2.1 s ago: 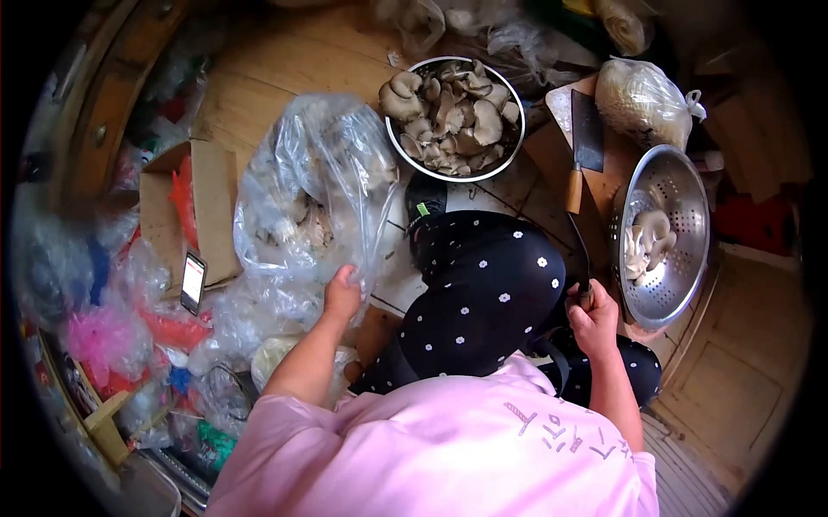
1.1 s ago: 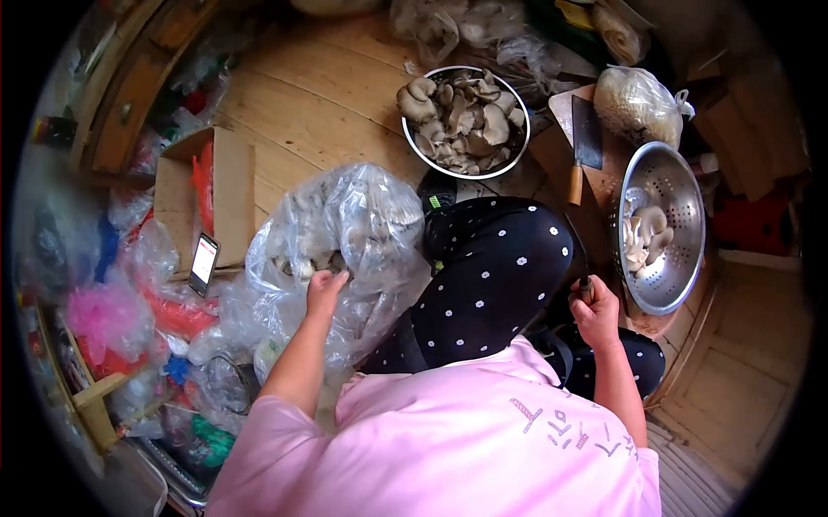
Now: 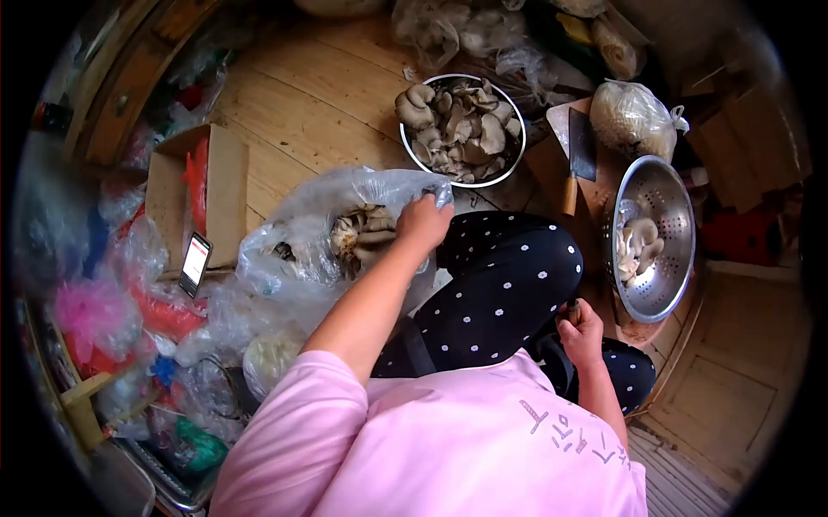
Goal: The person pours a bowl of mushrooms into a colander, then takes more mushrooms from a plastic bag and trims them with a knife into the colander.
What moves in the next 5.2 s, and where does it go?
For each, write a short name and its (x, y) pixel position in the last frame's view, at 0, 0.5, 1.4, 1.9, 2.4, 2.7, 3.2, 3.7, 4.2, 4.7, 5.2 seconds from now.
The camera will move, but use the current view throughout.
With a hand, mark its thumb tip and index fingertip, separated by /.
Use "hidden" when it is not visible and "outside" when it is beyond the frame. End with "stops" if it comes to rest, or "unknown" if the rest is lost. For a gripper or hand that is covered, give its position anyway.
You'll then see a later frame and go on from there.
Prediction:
clear plastic bag of mushrooms: (334, 246) (340, 252) (357, 258) (357, 258) (357, 258) (357, 258) (357, 258) (357, 258) (357, 258) (357, 258) hidden
curved knife with wooden handle: (573, 308) (587, 296) (594, 285) (596, 286) (611, 284) (612, 328) (707, 397) (689, 391) (719, 366) (730, 303) (725, 269)
large oyster mushroom cluster: (362, 233) (362, 233) (373, 236) (369, 236) (334, 220) (387, 198) (673, 375) (681, 411) (708, 369) (729, 246) (741, 230)
left hand: (446, 211)/(431, 196) (429, 298)/(433, 287) (377, 232)/(384, 217) (363, 248)/(371, 227) (302, 225)/(298, 196) (327, 205)/(360, 173) (639, 351)/(650, 334) (676, 391)/(674, 350) (679, 345)/(680, 321) (706, 244)/(710, 221) (739, 226)/(721, 190)
right hand: (563, 320)/(564, 314) (569, 304)/(572, 300) (572, 313)/(576, 309) (573, 311)/(577, 307) (582, 316)/(586, 313) (590, 339)/(593, 338) (662, 433)/(677, 402) (652, 419)/(664, 390) (689, 392)/(699, 370) (712, 342)/(703, 327) (714, 306)/(702, 297)

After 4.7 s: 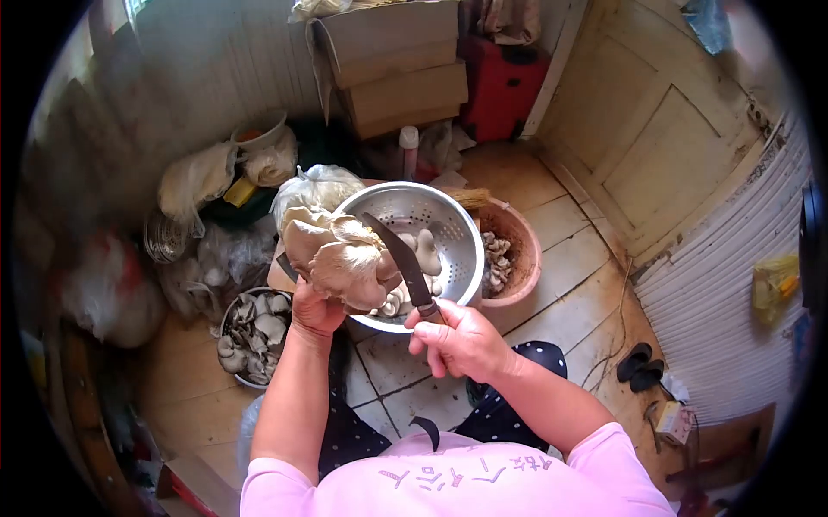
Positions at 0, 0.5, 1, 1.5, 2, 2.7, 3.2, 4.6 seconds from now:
curved knife with wooden handle: (408, 269) (389, 245) (391, 262) (403, 277) (414, 247) (398, 248) (399, 249) (405, 261)
large oyster mushroom cluster: (336, 258) (328, 235) (335, 244) (343, 241) (327, 229) (349, 240) stops
left hand: (326, 286)/(338, 242) (310, 248)/(330, 202) (324, 238)/(335, 210) (341, 248)/(334, 214) (318, 240)/(320, 220) (327, 249)/(349, 224) (328, 247)/(347, 227) (351, 249)/(354, 229)
right hand: (420, 326)/(409, 322) (403, 291)/(390, 299) (399, 302)/(393, 315) (405, 298)/(396, 310) (413, 270)/(404, 280) (409, 292)/(404, 291) (408, 294)/(401, 290) (411, 291)/(409, 282)

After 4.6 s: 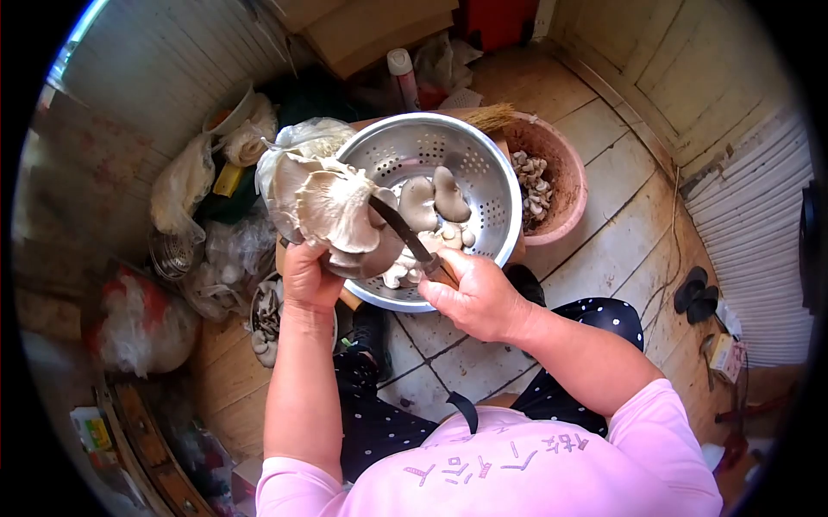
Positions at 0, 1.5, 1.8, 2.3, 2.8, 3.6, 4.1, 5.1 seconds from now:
curved knife with wooden handle: (409, 238) (457, 218) (461, 155) (434, 239) (412, 270) (467, 257) (412, 217) (417, 219)
large oyster mushroom cluster: (333, 213) (377, 227) (352, 221) (348, 234) (372, 252) (319, 233) (329, 222) (371, 233)
left hand: (333, 236)/(335, 203) (380, 243)/(361, 211) (349, 240)/(344, 212) (304, 238)/(344, 211) (329, 252)/(372, 223) (286, 246)/(322, 210) (327, 245)/(314, 199) (370, 254)/(348, 208)
right hand: (423, 283)/(421, 264) (446, 225)/(448, 203) (459, 211)/(471, 193) (448, 257)/(443, 239) (466, 283)/(449, 269) (472, 270)/(456, 259) (424, 290)/(423, 279) (426, 284)/(427, 276)

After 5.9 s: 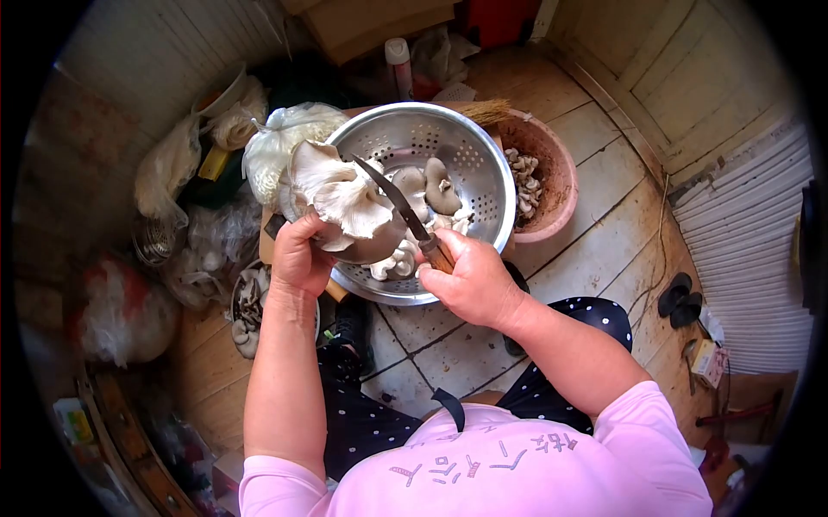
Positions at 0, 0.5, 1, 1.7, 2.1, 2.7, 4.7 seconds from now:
curved knife with wooden handle: (406, 213) (406, 214) (435, 216) (423, 220) (433, 220) (405, 220) hidden
large oyster mushroom cluster: (343, 203) (351, 211) (336, 204) (324, 192) (337, 196) (317, 206) (390, 250)
left hand: (324, 213)/(334, 192) (328, 227)/(352, 199) (334, 219)/(337, 197) (330, 217)/(327, 193) (339, 223)/(336, 195) (312, 221)/(319, 194) (369, 315)/(352, 250)
right hand: (427, 269)/(427, 255) (436, 268)/(428, 246) (441, 269)/(439, 260) (432, 267)/(429, 260) (441, 267)/(438, 258) (420, 282)/(415, 272) (478, 259)/(443, 245)

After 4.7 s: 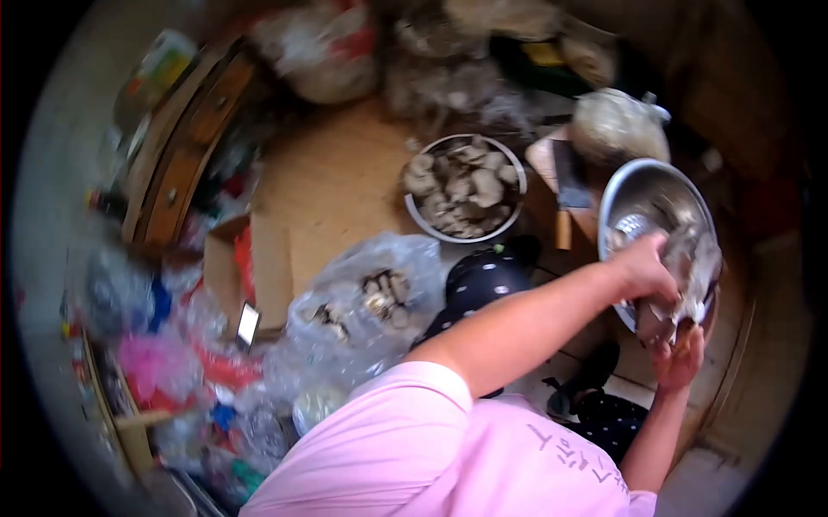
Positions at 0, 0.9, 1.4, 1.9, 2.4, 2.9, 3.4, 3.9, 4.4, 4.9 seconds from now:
curved knife with wooden handle: hidden hidden hidden hidden hidden hidden hidden (716, 285) (737, 284) (712, 271)
large oyster mushroom cluster: (683, 278) (711, 335) (702, 341) (697, 338) (700, 337) (711, 328) (709, 306) (693, 274) (701, 261) (700, 265)
left hand: (676, 300)/(672, 253) (273, 327)/(261, 319) (269, 337)/(257, 330) (255, 334)/(237, 335) (282, 334)/(274, 332) (396, 306)/(372, 238) (729, 334)/(702, 244) (694, 278)/(690, 246) (696, 255)/(693, 248) (700, 268)/(697, 249)
right hand: (694, 333)/(686, 306) (688, 376)/(708, 336) (700, 390)/(708, 349) (691, 384)/(698, 351) (689, 381)/(697, 350) (702, 373)/(714, 333) (720, 341)/(702, 322) (707, 297)/(695, 289) (723, 297)/(714, 284) (698, 306)/(714, 291)

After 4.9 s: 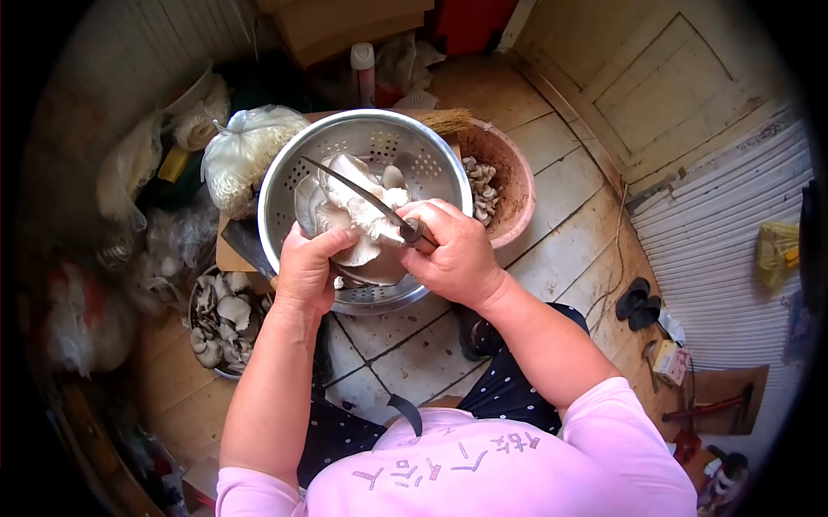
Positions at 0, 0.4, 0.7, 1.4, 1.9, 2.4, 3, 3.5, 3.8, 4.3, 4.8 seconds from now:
curved knife with wooden handle: (375, 204) (418, 166) (430, 155) (393, 218) (387, 216) (391, 224) (396, 222) (389, 219) (407, 212) (375, 203) (417, 162)
large oyster mushroom cluster: (356, 220) (362, 220) (365, 223) (318, 213) (318, 210) (315, 212) (322, 214) (332, 217) (307, 203) (348, 210) (328, 216)
left hand: (350, 230)/(347, 201) (351, 234)/(349, 199) (352, 237)/(354, 200) (281, 229)/(312, 187) (290, 232)/(310, 185) (298, 234)/(303, 185) (299, 237)/(314, 194) (298, 237)/(318, 194) (266, 216)/(289, 186) (361, 224)/(334, 193) (329, 223)/(315, 194)
right hand: (404, 249)/(403, 215) (413, 237)/(413, 216) (414, 235)/(417, 213) (433, 265)/(425, 248) (421, 263)/(418, 247) (429, 263)/(422, 246) (438, 255)/(431, 237) (431, 256)/(425, 237) (448, 251)/(440, 235) (401, 245)/(406, 214) (412, 226)/(421, 202)

